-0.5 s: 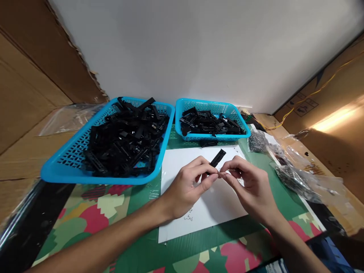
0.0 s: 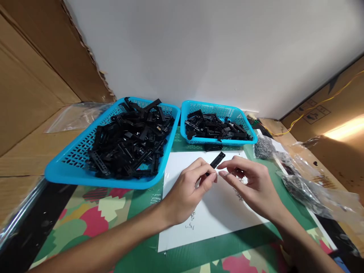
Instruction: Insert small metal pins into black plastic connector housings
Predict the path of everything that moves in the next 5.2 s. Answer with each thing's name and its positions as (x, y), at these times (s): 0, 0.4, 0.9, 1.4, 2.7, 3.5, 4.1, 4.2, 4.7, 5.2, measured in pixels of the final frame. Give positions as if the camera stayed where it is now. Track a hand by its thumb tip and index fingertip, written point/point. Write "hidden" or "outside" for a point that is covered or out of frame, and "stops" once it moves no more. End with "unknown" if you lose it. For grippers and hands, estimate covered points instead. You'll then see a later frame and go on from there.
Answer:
black plastic connector housing: (216, 162) (215, 165) (215, 176) (215, 176) (215, 178) (208, 165) hidden hidden hidden hidden
black plastic connector housing: hidden hidden hidden hidden hidden hidden hidden (151, 132) (202, 150) (215, 166)
thin metal pick tool: hidden hidden hidden hidden (235, 159) (224, 165) hidden hidden hidden (226, 205)
left hand: (216, 174)/(217, 185) (215, 174)/(220, 165) (220, 181)/(221, 186) (220, 181)/(217, 191) (215, 183)/(219, 191) (199, 166)/(200, 165) (203, 174)/(197, 184) (204, 175)/(197, 185) (191, 156)/(206, 175) (217, 172)/(207, 174)
right hand: (223, 173)/(218, 175) (229, 162)/(229, 168) (222, 171)/(224, 178) (222, 173)/(222, 178) (225, 163)/(227, 169) (218, 158)/(214, 162) (155, 134)/(157, 132) (154, 134)/(153, 135) (208, 156)/(210, 158) (218, 200)/(214, 190)

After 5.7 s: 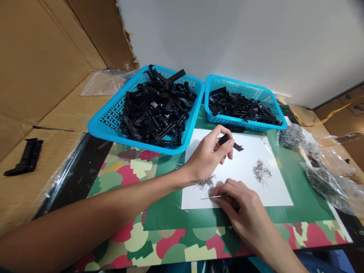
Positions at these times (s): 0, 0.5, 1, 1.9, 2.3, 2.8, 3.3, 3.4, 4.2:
black plastic connector housing: (231, 143) (238, 145) (239, 146) (233, 158) (233, 156) (232, 155) (234, 159) stops
thin metal pick tool: (215, 196) (234, 177) (256, 155) (251, 154) (248, 154) (247, 156) (250, 158) (250, 158) (249, 162)
left hand: (238, 141)/(232, 143) (246, 151)/(241, 158) (243, 151)/(238, 160) (246, 164)/(239, 169) (244, 160)/(236, 171) (243, 157)/(236, 170) (243, 167)/(239, 169) (244, 167)/(240, 167) (243, 169)/(236, 169)
right hand: (216, 194)/(211, 200) (253, 161)/(250, 166) (248, 153)/(243, 154) (245, 155)/(243, 160) (244, 156)/(244, 161) (240, 155)/(244, 161) (246, 161)/(246, 164) (247, 160)/(246, 163) (243, 160)/(251, 167)

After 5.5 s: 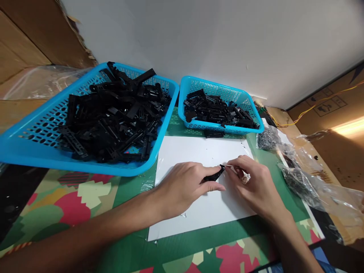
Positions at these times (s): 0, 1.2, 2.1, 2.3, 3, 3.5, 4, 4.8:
black plastic connector housing: (215, 174) (211, 155) (207, 158) (212, 168) (217, 155) (221, 157) (220, 156) (223, 159)
thin metal pick tool: (230, 166) (231, 163) (235, 179) (236, 189) (245, 192) (243, 194) (236, 191) (236, 196)
left hand: (225, 187)/(221, 178) (220, 164)/(217, 169) (223, 169)/(215, 173) (228, 182)/(217, 184) (223, 169)/(221, 147) (225, 173)/(227, 151) (222, 167)/(225, 153) (223, 172)/(227, 151)
right hand: (228, 169)/(225, 173) (226, 168)/(224, 173) (219, 172)/(213, 172) (220, 181)/(216, 185) (222, 173)/(223, 182) (221, 175)/(222, 184) (218, 175)/(227, 188) (228, 177)/(223, 184)

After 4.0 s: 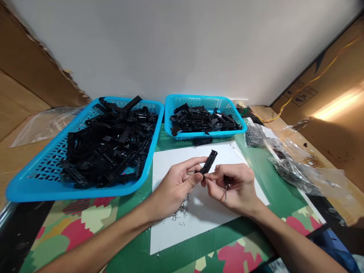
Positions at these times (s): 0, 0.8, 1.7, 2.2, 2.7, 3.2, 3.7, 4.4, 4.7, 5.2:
black plastic connector housing: (208, 163) (211, 165) (210, 165) (209, 167) (213, 173) (201, 172) (203, 174) (201, 174) (206, 162) (197, 161)
thin metal pick tool: (226, 193) (227, 198) (223, 201) (222, 201) (232, 185) (220, 174) (208, 163) (211, 159) hidden hidden
left hand: (209, 173)/(214, 159) (211, 177)/(215, 157) (211, 178)/(213, 158) (207, 179)/(213, 161) (215, 183)/(214, 166) (204, 177)/(211, 172) (204, 178)/(210, 176) (204, 177)/(210, 178) (198, 167)/(200, 161) (202, 164)/(199, 162)
right hand: (208, 180)/(218, 191) (219, 181)/(214, 188) (216, 182)/(216, 192) (213, 184)/(217, 199) (221, 175)/(216, 179) (219, 169)/(207, 174) (206, 158)/(207, 165) (206, 163)/(207, 173) (215, 163)/(208, 157) (242, 164)/(242, 168)

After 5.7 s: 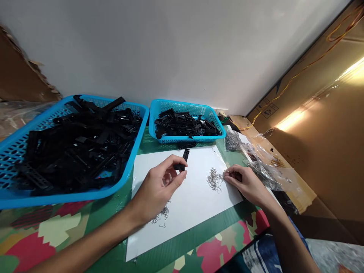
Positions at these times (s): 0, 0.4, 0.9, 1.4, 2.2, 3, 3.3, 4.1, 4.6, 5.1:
black plastic connector housing: (183, 160) (182, 164) (183, 164) (186, 165) (189, 163) (190, 168) (193, 179) stops
left hand: (186, 172)/(185, 168) (187, 170)/(187, 167) (188, 171)/(188, 168) (191, 176)/(190, 173) (190, 174)/(189, 183) (189, 176)/(195, 179) (189, 189)/(197, 186) (190, 189)/(194, 192) (189, 190)/(196, 189) (188, 186)/(195, 190)
right hand: (224, 175)/(225, 180) (223, 178)/(224, 181) (225, 175)/(226, 182) (222, 181)/(223, 188) (191, 177)/(188, 178) (201, 172)/(201, 177) (204, 174)/(206, 178) (203, 175)/(204, 180) (203, 176)/(205, 183) (207, 164)/(205, 165)

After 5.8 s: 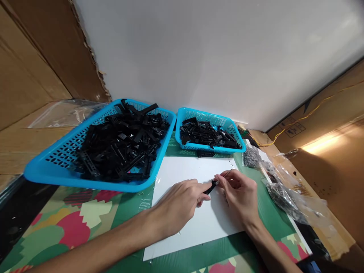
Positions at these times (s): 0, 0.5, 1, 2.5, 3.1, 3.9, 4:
black plastic connector housing: (210, 187) (204, 175) (206, 132) hidden hidden hidden hidden
black plastic connector housing: hidden hidden hidden (162, 155) (199, 170) (201, 169) (207, 175)
left hand: (201, 195)/(213, 196) (200, 175)/(206, 168) (193, 173)/(199, 183) (190, 183)/(195, 194) (197, 167)/(200, 169) (204, 179)/(206, 178) (208, 182)/(210, 184)
right hand: (216, 175)/(218, 181) (214, 173)/(208, 174) (203, 142)/(202, 145) (168, 156)/(168, 154) (219, 177)/(216, 166) (204, 208)/(200, 215) (218, 188)/(215, 192)

